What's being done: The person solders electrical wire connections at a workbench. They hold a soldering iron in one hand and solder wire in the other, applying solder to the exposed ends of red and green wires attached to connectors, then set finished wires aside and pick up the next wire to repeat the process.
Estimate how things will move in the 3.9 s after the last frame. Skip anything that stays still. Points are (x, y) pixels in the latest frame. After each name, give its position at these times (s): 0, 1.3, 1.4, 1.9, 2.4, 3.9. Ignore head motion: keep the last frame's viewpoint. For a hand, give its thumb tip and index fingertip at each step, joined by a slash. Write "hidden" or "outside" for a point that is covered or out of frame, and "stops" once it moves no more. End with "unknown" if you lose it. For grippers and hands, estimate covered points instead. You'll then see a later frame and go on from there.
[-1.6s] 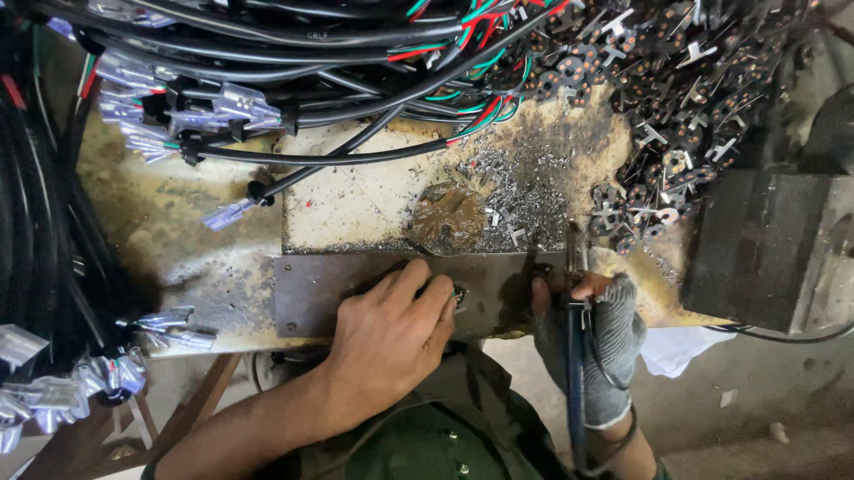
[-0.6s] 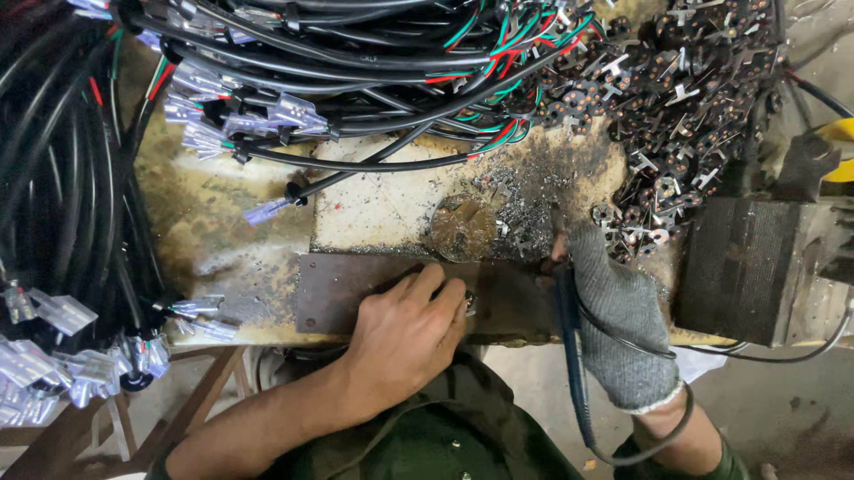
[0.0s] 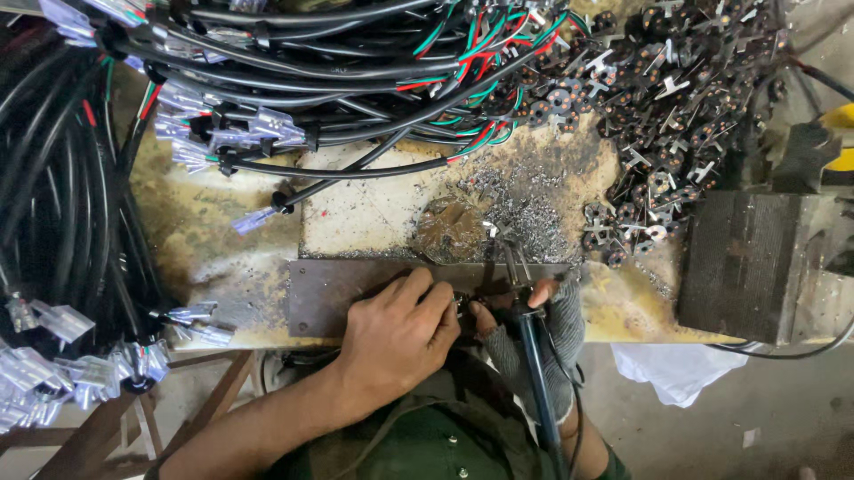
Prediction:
blue-handled soldering iron: (528, 336) (515, 345) (514, 343) (511, 343) (519, 337) (528, 343)
black cable with red and green wires: (456, 305) (457, 298) (450, 300) (452, 302) (383, 108) hidden
left hand: (452, 312)/(442, 306) (455, 314)/(445, 305) (454, 312)/(443, 299) (446, 317)/(439, 290) (347, 235)/(395, 157) (109, 325)/(54, 308)
right hand: (477, 313)/(527, 302) (473, 302)/(515, 309) (474, 302)/(514, 311) (476, 302)/(510, 313) (475, 302)/(522, 305) (483, 320)/(523, 304)

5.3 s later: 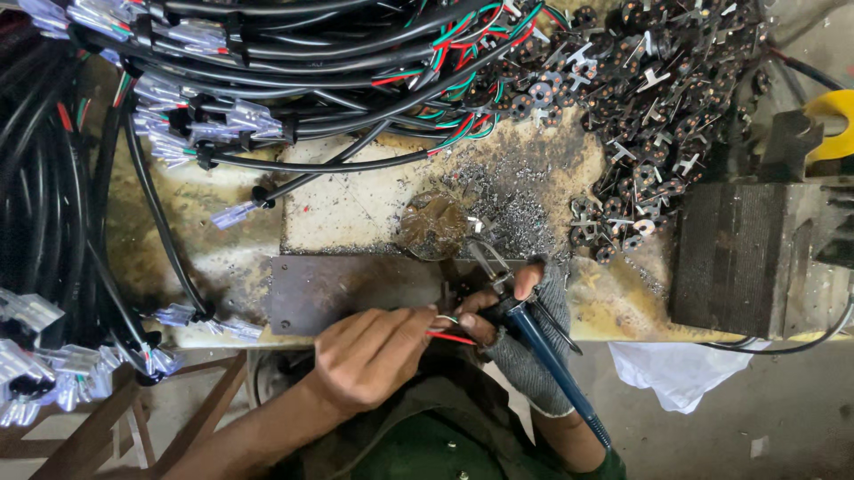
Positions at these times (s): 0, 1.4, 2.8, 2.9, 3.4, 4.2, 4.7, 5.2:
blue-handled soldering iron: (531, 331) (521, 359) (526, 397) (524, 404) (518, 399) (507, 331) (518, 381) (502, 391)
black cable with red and green wires: (438, 332) (423, 311) (431, 308) stops
left hand: (424, 323)/(426, 309) (436, 313)/(432, 302) (447, 312)/(430, 306) stops
right hand: (463, 322)/(514, 293) (486, 334)/(519, 314) (516, 354)/(516, 348) (503, 361)/(505, 371) (498, 360)/(501, 370) (464, 316)/(503, 303) (487, 344)/(506, 335) (463, 374)/(480, 357)

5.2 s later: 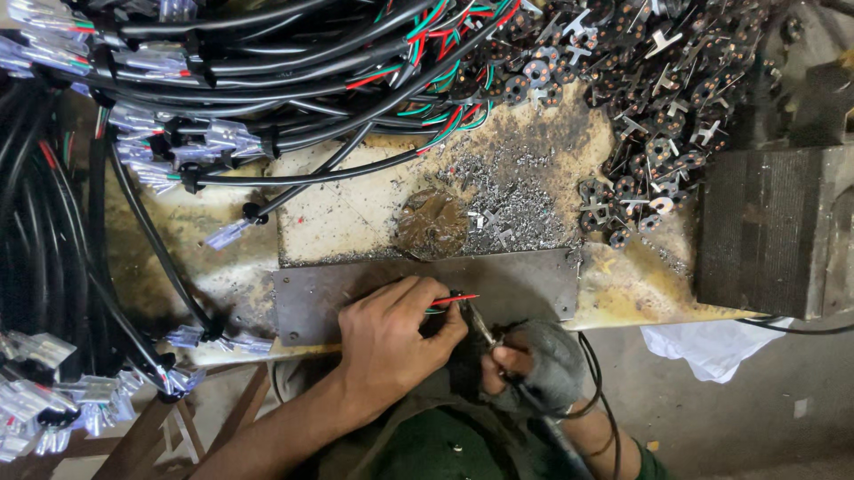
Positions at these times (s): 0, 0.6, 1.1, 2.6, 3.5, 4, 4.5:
blue-handled soldering iron: (520, 387) (553, 351) (539, 348) (508, 348) (497, 343) (516, 381) (513, 391)
left hand: (455, 307)/(441, 301) (455, 306)/(440, 299) (463, 316)/(438, 306) (436, 293)/(419, 304) (439, 316)/(428, 313) (442, 312)/(431, 308) (444, 312)/(428, 308)
right hand: (480, 370)/(495, 354) (503, 328)/(520, 305) (480, 333)/(530, 319) (472, 331)/(479, 321) (511, 294)/(486, 314) (493, 351)/(501, 356) (495, 359)/(494, 369)

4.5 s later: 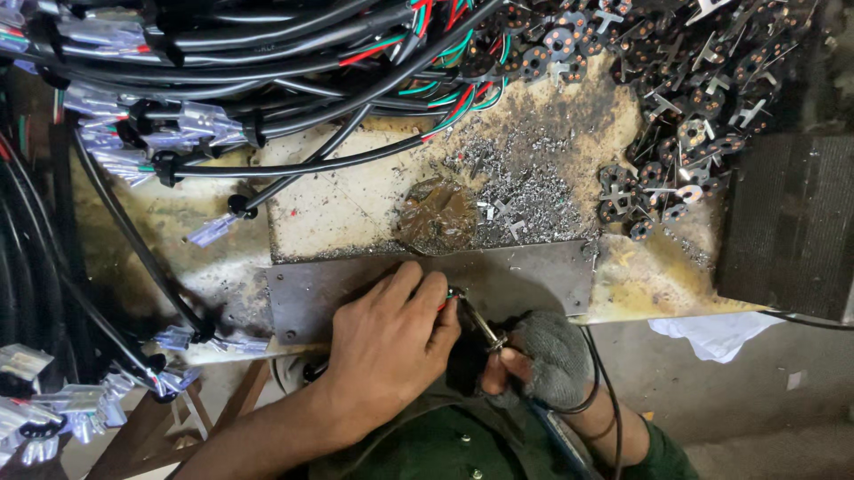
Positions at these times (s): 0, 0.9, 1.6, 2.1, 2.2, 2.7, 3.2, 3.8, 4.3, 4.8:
blue-handled soldering iron: (522, 387) (523, 392) (530, 384) (611, 315) (661, 259) (637, 305) (586, 321) (545, 315) (552, 311) (539, 315)
black cable with red and green wires: (443, 301) (445, 304) (446, 303) (442, 310) (441, 310) (442, 308) (444, 305) (450, 297) (456, 296) (455, 287)
small dark contact disc with metal tab: hidden hidden hidden hidden hidden hidden (519, 266) (503, 271) (515, 266) (495, 278)
right hand: (504, 354)/(502, 363) (508, 356)/(520, 351) (506, 346)/(513, 355) (571, 277)/(574, 262) (631, 213)/(668, 214) (562, 288)/(642, 223) (532, 286)/(578, 281) (492, 289)/(535, 282) (489, 287)/(553, 277) (476, 288)/(532, 279)

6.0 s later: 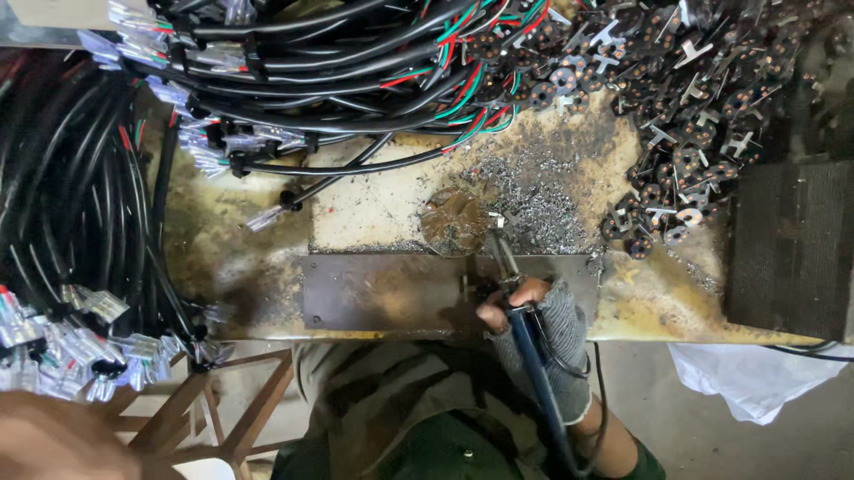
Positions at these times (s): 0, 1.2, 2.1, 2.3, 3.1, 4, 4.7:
blue-handled soldering iron: (524, 333) (557, 329) (562, 337) (550, 328) (535, 396) (573, 407) (570, 406)
black cable with red and green wires: hidden (467, 319) (437, 265) (431, 238) (449, 304) (455, 301) (456, 300)
left hand: (97, 344)/(56, 327) (465, 327)/(459, 309) (443, 267)/(439, 259) (440, 237)/(429, 236) (465, 308)/(452, 302) (472, 304)/(453, 302) (472, 303)/(450, 303)
right hand: (479, 306)/(518, 295) (506, 309)/(552, 293) (501, 296)/(548, 299) (498, 310)/(546, 299) (527, 365)/(532, 359) (548, 370)/(544, 382) (566, 362)/(563, 372)

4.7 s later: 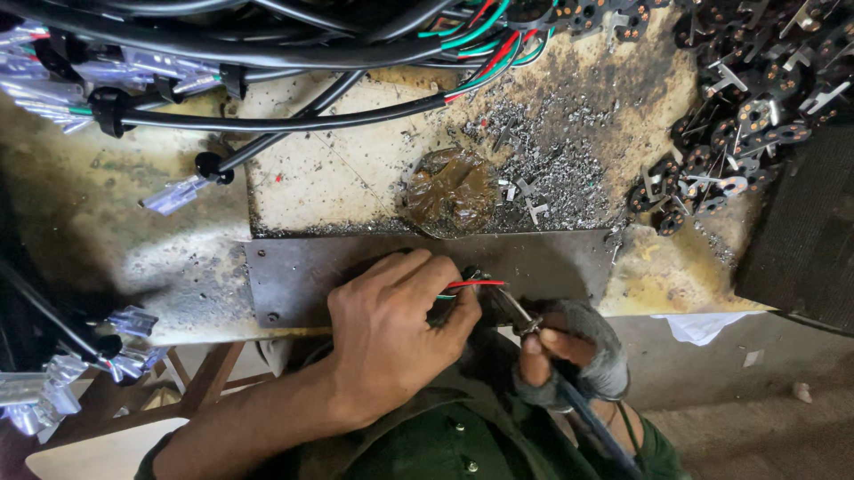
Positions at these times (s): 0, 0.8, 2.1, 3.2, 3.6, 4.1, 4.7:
blue-handled soldering iron: (558, 373) (561, 368) (544, 367) (534, 363) (529, 361) (546, 329) (561, 330)
black cable with red and green wires: (451, 288) (454, 288) (453, 287) (454, 285) (454, 285) (455, 283) (470, 274)
left hand: (471, 291)/(445, 293) (471, 292)/(450, 291) (472, 290)/(446, 292) (473, 287)/(450, 287) (473, 286)/(446, 290) (466, 296)/(446, 286) (470, 287)/(462, 272)
right hand: (557, 328)/(551, 336) (536, 340)/(549, 333) (536, 331)/(538, 330) (512, 339)/(502, 330) (498, 340)/(501, 333) (490, 300)/(522, 296) (498, 285)/(549, 287)

